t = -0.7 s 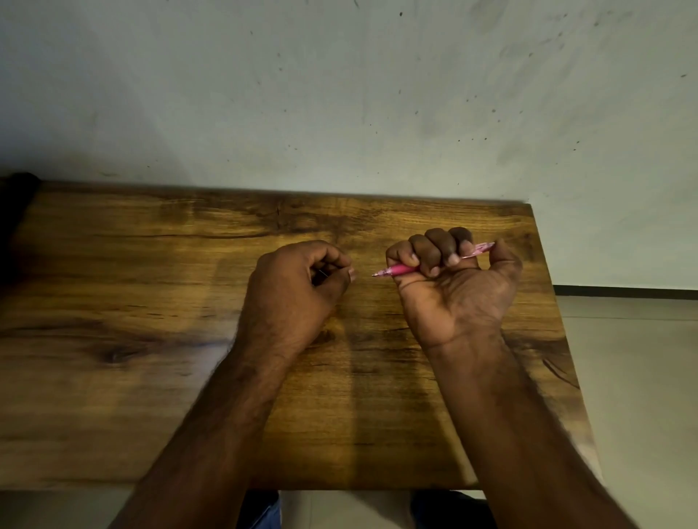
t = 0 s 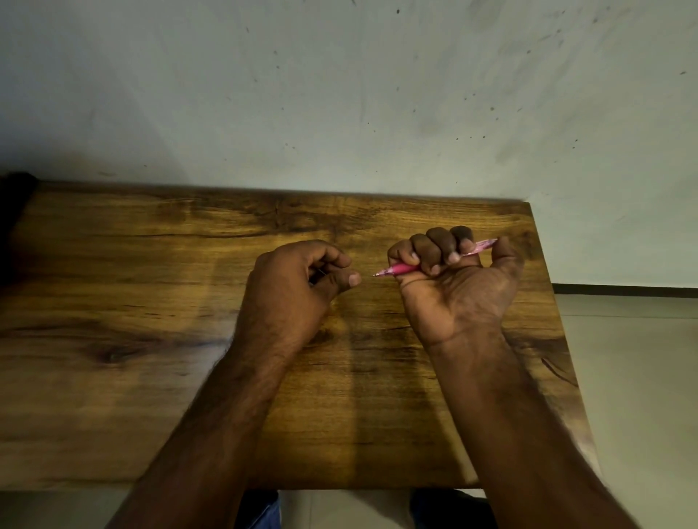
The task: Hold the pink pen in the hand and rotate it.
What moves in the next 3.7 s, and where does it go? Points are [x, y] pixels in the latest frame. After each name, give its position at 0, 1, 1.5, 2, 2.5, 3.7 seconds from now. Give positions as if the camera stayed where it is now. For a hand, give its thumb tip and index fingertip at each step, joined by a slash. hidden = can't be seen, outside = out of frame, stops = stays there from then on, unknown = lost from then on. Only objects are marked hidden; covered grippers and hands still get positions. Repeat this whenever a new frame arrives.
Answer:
pink pen: [435, 259] [434, 258] [433, 258] [435, 259] [432, 258] [368, 294]
left hand: [356, 273]/[348, 263] [360, 276]/[350, 262] [361, 276]/[350, 261] [359, 276]/[350, 260] [336, 269]/[332, 257] [325, 281]/[317, 265]
right hand: [498, 230]/[463, 247] [498, 231]/[463, 249] [497, 229]/[463, 249] [501, 229]/[461, 248] [495, 229]/[455, 245] [354, 263]/[365, 261]

